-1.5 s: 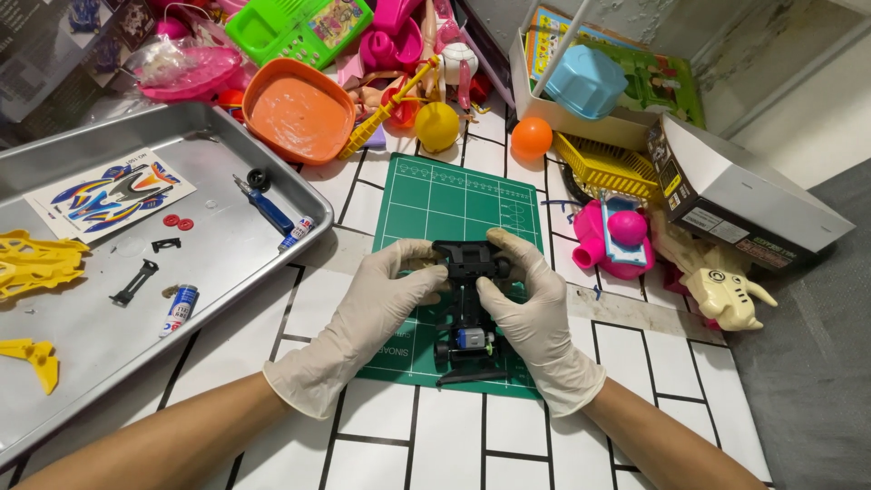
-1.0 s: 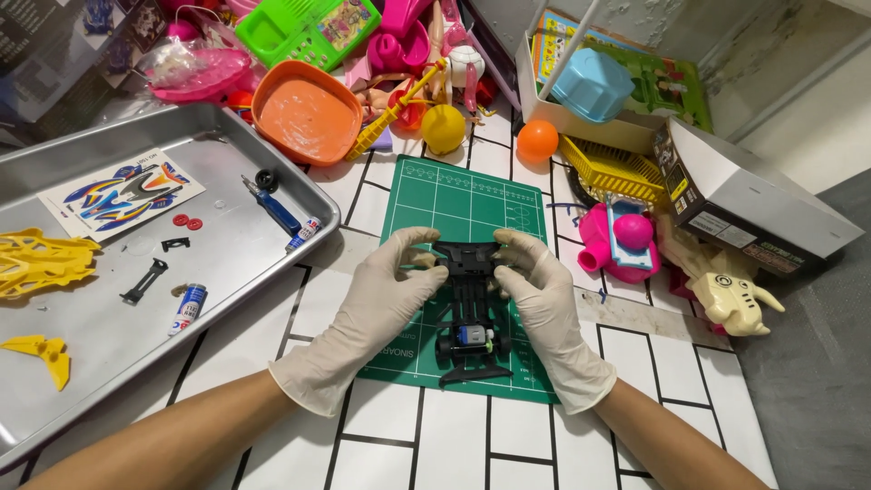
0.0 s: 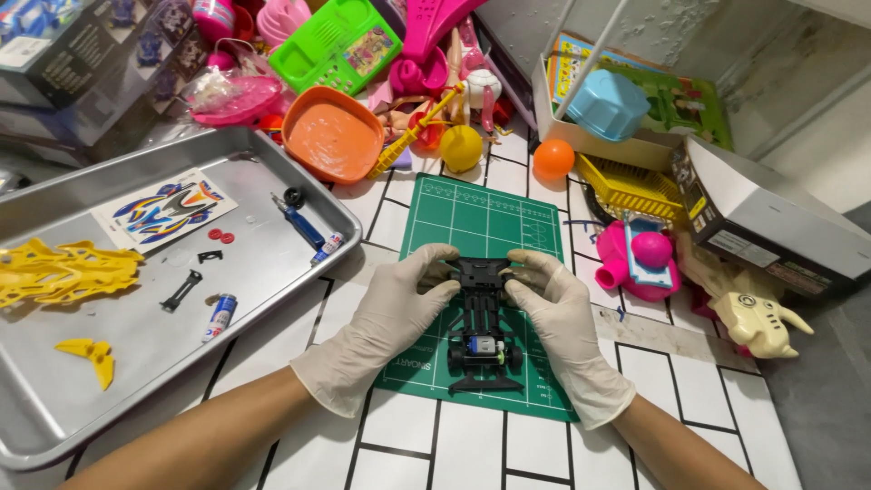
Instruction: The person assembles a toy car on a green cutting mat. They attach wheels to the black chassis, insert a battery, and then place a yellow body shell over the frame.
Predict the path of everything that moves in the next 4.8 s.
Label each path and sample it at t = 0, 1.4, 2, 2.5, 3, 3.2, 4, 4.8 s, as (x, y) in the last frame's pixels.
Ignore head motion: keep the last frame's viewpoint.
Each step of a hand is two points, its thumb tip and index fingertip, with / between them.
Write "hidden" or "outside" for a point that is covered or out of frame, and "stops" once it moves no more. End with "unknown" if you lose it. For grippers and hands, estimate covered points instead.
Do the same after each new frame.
blue and white AA battery: (327, 248) (325, 241) (346, 232) (529, 291) (523, 281) (517, 292) (503, 301) (507, 310)
blue and white AA battery: (219, 317) hidden (316, 207) hidden hidden hidden hidden hidden
left hand: (459, 285)/(456, 250) (335, 245)/(338, 237) (350, 239)/(354, 226) (514, 295)/(520, 279) (463, 281)/(463, 242) (453, 296)/(444, 249) (460, 330)/(444, 260) (463, 354)/(447, 276)
right hand: (503, 282)/(511, 247) (505, 292)/(497, 272) (526, 284)/(520, 260) (531, 302)/(535, 272) (535, 274)/(538, 255) (524, 285)/(529, 271) (514, 295)/(517, 282) (514, 292)/(517, 281)

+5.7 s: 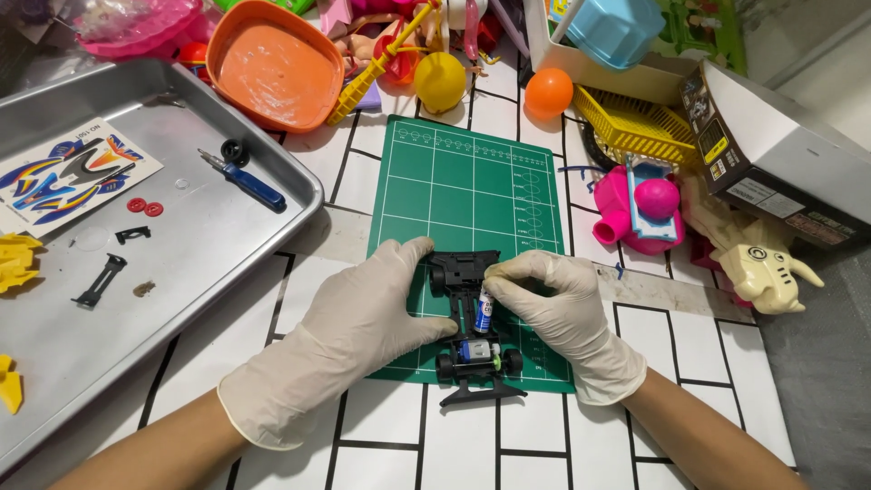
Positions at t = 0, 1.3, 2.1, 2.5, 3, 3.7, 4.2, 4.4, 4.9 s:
blue and white AA battery: (485, 308) (472, 324) (477, 322) (453, 314) stops
blue and white AA battery: hidden hidden (401, 263) (428, 245) (457, 288) (469, 300) (478, 320) (476, 326) (465, 309)
left hand: (450, 331)/(426, 244) (452, 339)/(426, 249) (440, 265)/(426, 219) (454, 246)/(467, 217) (463, 261)/(453, 240) (463, 261)/(455, 244) (445, 286)/(451, 254) (450, 334)/(452, 255) (443, 350)/(452, 247)
right hand: (483, 279)/(484, 277) (480, 299)/(483, 305) (489, 298)/(480, 294) (483, 288)/(471, 260) (461, 317)/(457, 270) (467, 322)/(466, 277) (487, 324)/(471, 305) (487, 332)/(469, 313) (481, 334)/(465, 318)

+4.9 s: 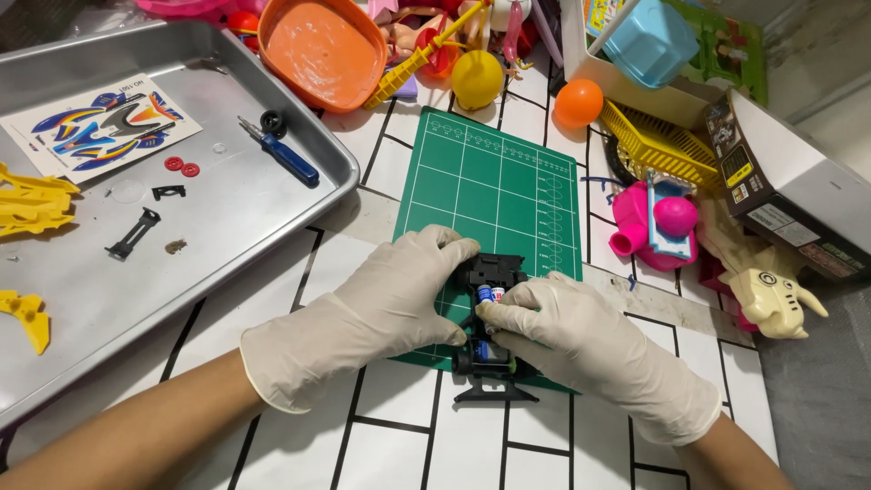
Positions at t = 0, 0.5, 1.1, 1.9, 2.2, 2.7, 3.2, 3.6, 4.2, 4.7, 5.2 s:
black toy car chassis: (491, 327) (492, 326) (491, 325) (489, 320) (490, 321) (490, 322) (503, 323) (509, 326) (531, 328) (522, 342) (519, 343)
blue and white AA battery: (498, 297) (498, 297) (498, 297) (498, 297) (498, 297) (498, 297) (534, 306) (553, 313) (622, 352) (599, 364) (588, 364)
blue and white AA battery: (486, 305) (486, 308) (484, 305) (483, 303) (484, 304) (484, 304) (498, 306) (502, 309) (519, 319) (514, 333) (512, 334)
left hand: (462, 342)/(480, 243) (462, 340)/(480, 244) (459, 339)/(475, 253) (459, 333)/(472, 257) (459, 332)/(475, 252) (493, 312)/(454, 226) (511, 312)/(483, 252) (516, 316)/(491, 251) (539, 334)/(514, 229) (529, 345)/(511, 246) (525, 347)/(513, 252)
right hand: (500, 331)/(486, 313) (504, 329)/(485, 314) (492, 324)/(487, 320) (493, 314)/(489, 316) (495, 314)/(488, 316) (494, 323)/(533, 328) (578, 359)/(498, 327) (585, 377)/(496, 329) (622, 310)/(628, 237) (548, 304)/(536, 256) (542, 306)/(535, 268)

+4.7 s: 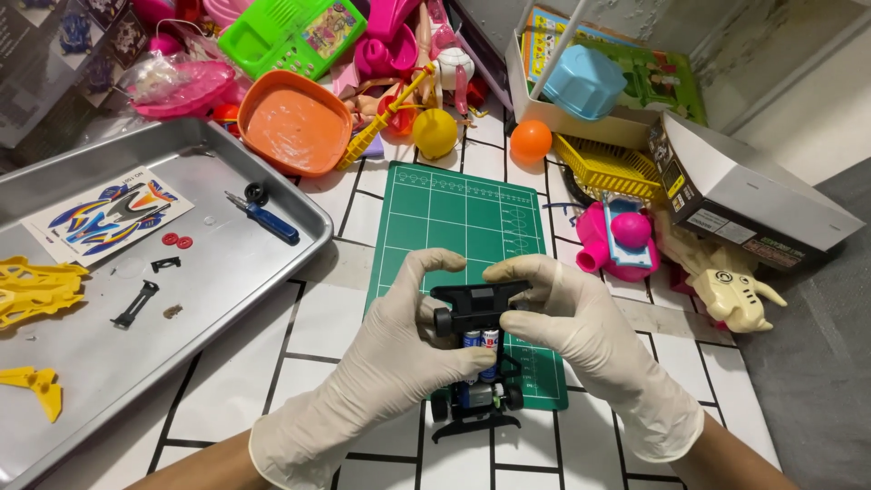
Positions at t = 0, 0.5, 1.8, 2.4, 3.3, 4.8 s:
black toy car chassis: (478, 357) (477, 358) (483, 360) (459, 314) (459, 322) (457, 323)
blue and white AA battery: (490, 353) (487, 354) (495, 357) (469, 297) (478, 303) hidden
blue and white AA battery: (472, 350) (471, 351) (477, 355) (456, 312) (458, 321) (425, 241)
left hand: (485, 359)/(462, 273) (482, 361)/(465, 278) (491, 363)/(471, 287) (456, 282)/(458, 256) (456, 292)/(461, 274) (462, 299)/(447, 280)
right hand: (500, 320)/(489, 279) (496, 323)/(490, 290) (506, 322)/(480, 284) (481, 318)/(488, 275) (471, 317)/(487, 309) (429, 265)/(424, 260)

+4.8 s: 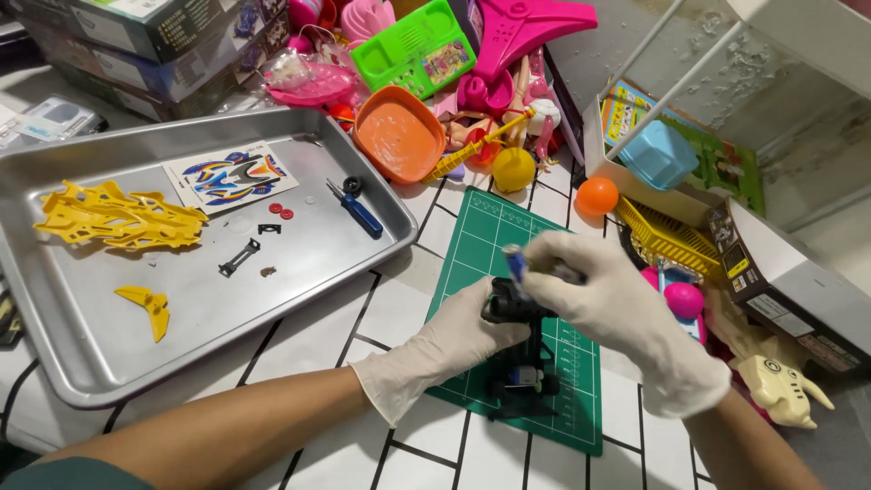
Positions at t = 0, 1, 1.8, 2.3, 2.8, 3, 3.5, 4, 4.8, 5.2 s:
black toy car chassis: (520, 348) (520, 356) (518, 370) (514, 327) (516, 333) (512, 330) (498, 317) stops
blue and white AA battery: hidden (326, 240) (335, 227) (341, 219) stops
blue and white AA battery: (517, 265) (307, 274) (316, 284) stops
yellow car body shell: (122, 218) (122, 218) (238, 215) (581, 352) (558, 343) (554, 336) (543, 323) (600, 286) stops
long black plastic clip: (240, 257) (240, 257) (240, 257) (240, 257) (240, 257) (240, 257) (240, 257) (240, 257) (410, 284) (506, 299)
left hand: (532, 327)/(516, 307) (510, 331)/(507, 322) (510, 325)/(508, 304) (513, 300)/(519, 298) (550, 339)/(531, 297) (537, 340)/(523, 290) (510, 322)/(504, 280) (502, 320)/(497, 285) (492, 327)/(488, 297) (502, 270)/(502, 278)
right hand: (520, 287)/(515, 282) (308, 263)/(299, 254) (283, 212)/(259, 184) (610, 324)/(595, 278) (553, 327)/(558, 273) (549, 315)/(561, 276) (509, 349)/(536, 259) (346, 257)/(321, 238) (262, 268)/(262, 252) (516, 299)/(511, 281)

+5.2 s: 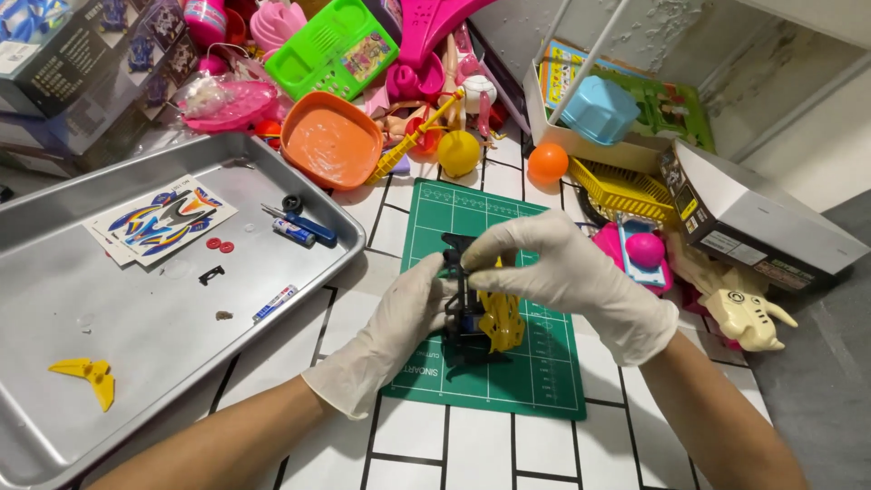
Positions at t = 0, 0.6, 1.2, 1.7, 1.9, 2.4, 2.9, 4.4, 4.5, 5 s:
yellow car body shell: (501, 313) (501, 313) (501, 313) (501, 313) (501, 313) (501, 313) (501, 313) (532, 284) (531, 291) (498, 304)
long black plastic clip: (463, 283) (473, 287) (471, 294) (476, 294) (472, 296) (469, 296) (480, 299) (482, 298) (484, 298) hidden
left hand: (459, 254)/(464, 261) (450, 260)/(462, 261) (453, 263)/(464, 267) (453, 263)/(467, 269) (453, 263)/(465, 269) (464, 291)/(462, 268) (483, 294)/(467, 267) (493, 287)/(484, 268) (483, 274)/(482, 265) (453, 268)/(465, 265)
right hand: (472, 282)/(463, 264) (511, 298)/(491, 283) (486, 294)/(482, 289) (486, 281)/(486, 288) (481, 280)/(479, 287) (486, 290)/(477, 287) (498, 305)/(480, 286) (543, 306)/(538, 244) (545, 311)/(545, 237) (509, 319)/(507, 265)

